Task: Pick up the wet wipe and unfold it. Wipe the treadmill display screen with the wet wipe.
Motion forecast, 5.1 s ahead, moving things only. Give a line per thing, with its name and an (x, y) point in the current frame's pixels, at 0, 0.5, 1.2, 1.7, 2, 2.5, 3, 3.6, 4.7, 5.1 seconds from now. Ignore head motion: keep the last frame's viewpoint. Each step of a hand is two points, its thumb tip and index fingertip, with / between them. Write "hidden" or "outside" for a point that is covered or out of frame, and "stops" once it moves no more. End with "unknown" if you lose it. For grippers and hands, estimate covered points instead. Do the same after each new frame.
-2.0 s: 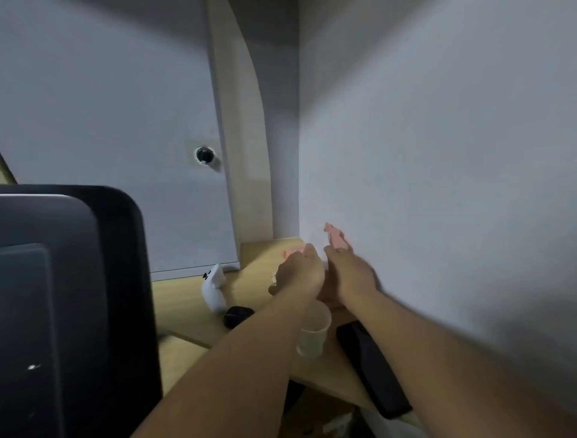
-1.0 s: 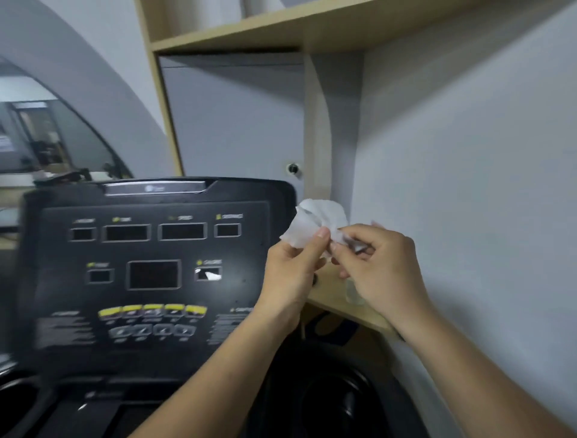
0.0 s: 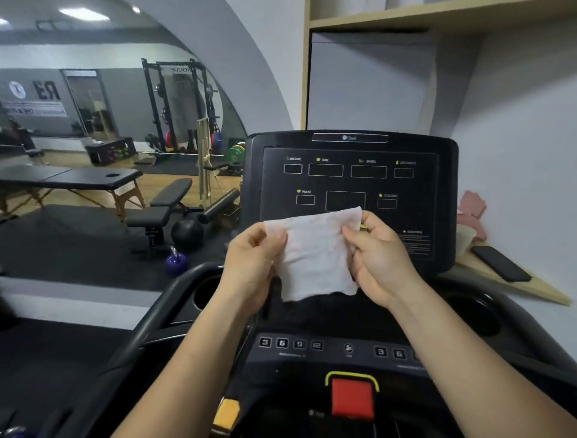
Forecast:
white wet wipe: (315, 254) (299, 267) (319, 224) (296, 224) (267, 217) (259, 199) (279, 205) (260, 173) (252, 188) (254, 172)
left hand: (285, 234)/(288, 228) (287, 253)/(285, 243) (308, 221)/(306, 220) (284, 223)/(284, 221) (255, 221)/(260, 215) (259, 205)/(256, 204) (267, 216)/(276, 195) (247, 204)/(248, 193) (253, 214)/(245, 197) (252, 214)/(244, 197)
right hand: (341, 227)/(337, 217) (316, 249)/(315, 240) (330, 205)/(330, 203) (288, 223)/(290, 219) (278, 209)/(272, 206) (267, 193)/(259, 185) (276, 184)/(284, 178) (272, 166)/(257, 158) (267, 193)/(251, 176) (268, 187)/(249, 170)

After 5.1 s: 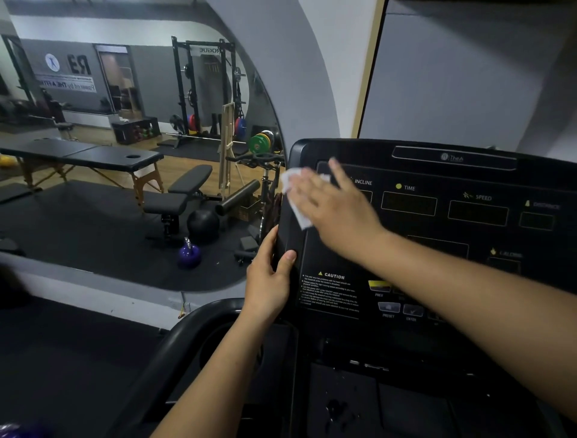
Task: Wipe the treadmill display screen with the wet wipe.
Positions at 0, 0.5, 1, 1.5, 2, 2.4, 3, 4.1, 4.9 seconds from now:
white wet wipe: (298, 195) (318, 159) (316, 177) (305, 173) (310, 151) (292, 201) (299, 234) (305, 224) (293, 268)
right hand: (318, 220)/(291, 191) (333, 181)/(315, 141) (331, 193)/(315, 157) (310, 200)/(307, 157) (320, 181)/(311, 140) (313, 210)/(294, 174) (323, 246)/(302, 212) (319, 241)/(307, 220) (309, 299)/(296, 280)

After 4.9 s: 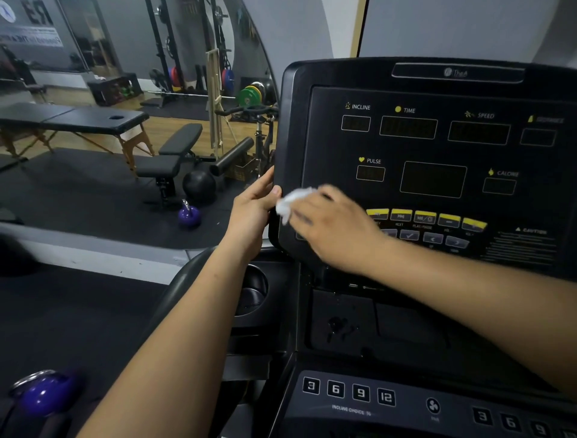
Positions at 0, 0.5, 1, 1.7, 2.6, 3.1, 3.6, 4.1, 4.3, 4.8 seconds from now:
white wet wipe: (292, 202) (281, 178) (280, 204) (289, 198) (301, 219) (320, 109) (380, 61) (343, 85) (390, 81) (360, 77)
left hand: (279, 193)/(276, 172) (277, 194)/(276, 171) (248, 219)/(258, 222) (265, 225)/(268, 225) (281, 177)/(270, 160) (307, 134)/(285, 103) (303, 135)/(283, 105) (306, 136)/(285, 106) (305, 136)/(284, 106) (337, 107)/(348, 72)
right hand: (308, 230)/(295, 214) (302, 195)/(285, 185) (294, 206)/(276, 201) (304, 202)/(285, 186) (317, 223)/(310, 221) (328, 125)/(320, 120) (385, 83)/(387, 51) (355, 104)/(354, 54) (392, 105)/(392, 60) (345, 115)/(333, 95)

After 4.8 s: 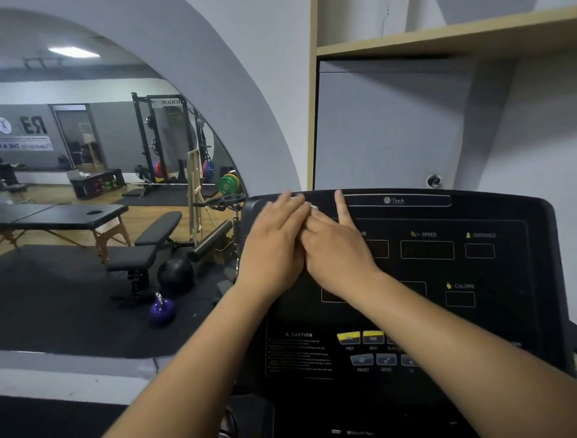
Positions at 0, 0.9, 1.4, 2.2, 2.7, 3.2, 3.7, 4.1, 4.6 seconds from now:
white wet wipe: (311, 209) (287, 216) (285, 208) (322, 202) (304, 201) (394, 200) (326, 201) (415, 199) (419, 219)
left hand: (294, 236)/(300, 205) (285, 233)/(282, 210) (278, 225)/(286, 214) (324, 220)/(331, 209) (315, 214)/(316, 202) (389, 219)/(402, 202) (329, 217)/(336, 204) (423, 231)/(425, 228) (384, 238)/(397, 215)
right hand: (302, 242)/(289, 221) (393, 174)/(411, 205) (398, 173)/(418, 208) (397, 173)/(417, 208) (409, 178)/(415, 199) (425, 201)/(417, 180) (423, 204)/(417, 180) (441, 203)/(427, 183) (441, 224)/(437, 215)

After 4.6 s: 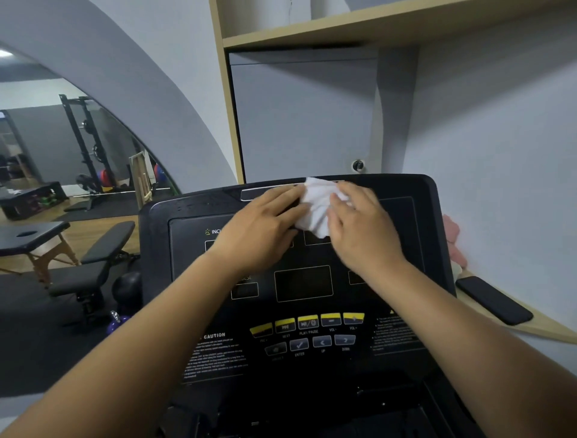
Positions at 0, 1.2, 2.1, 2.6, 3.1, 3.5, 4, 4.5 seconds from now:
white wet wipe: (318, 206) (321, 216) (422, 196) (385, 208) (275, 227) (318, 225) (272, 234) (199, 257)
left hand: (288, 228)/(299, 204) (251, 194)/(256, 187) (246, 182)/(250, 180) (238, 189)/(244, 176) (177, 200)/(181, 188) (175, 197)/(183, 189) (178, 202)/(180, 189) (176, 206)/(177, 189)
right hand: (336, 209)/(336, 199) (346, 237)/(330, 197) (422, 217)/(425, 196) (399, 235)/(394, 199) (293, 251)/(280, 217) (315, 247)/(316, 223) (289, 248)/(284, 223) (220, 278)/(206, 255)

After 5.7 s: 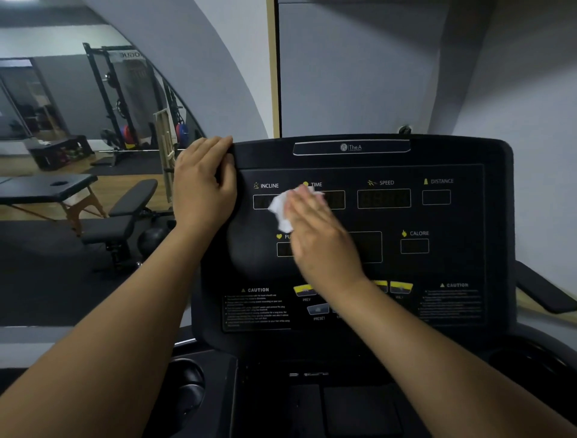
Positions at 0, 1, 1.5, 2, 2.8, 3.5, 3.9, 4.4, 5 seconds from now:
white wet wipe: (287, 208) (431, 186) (332, 152) (198, 155) (211, 296) (240, 306) (249, 214) (282, 174) (301, 230)
left hand: (224, 156)/(226, 137) (225, 157)/(226, 137) (221, 157)/(225, 139) (170, 152)/(181, 140) (176, 214)/(188, 205) (195, 238)/(201, 227) (201, 256)/(210, 246) (201, 262)/(211, 254) (252, 252)/(248, 228)
right hand: (314, 226)/(305, 199) (414, 215)/(419, 178) (328, 187)/(336, 140) (195, 172)/(189, 154) (220, 326)/(206, 299) (265, 329)/(224, 315) (268, 235)/(245, 221) (296, 183)/(281, 178) (316, 226)/(302, 222)

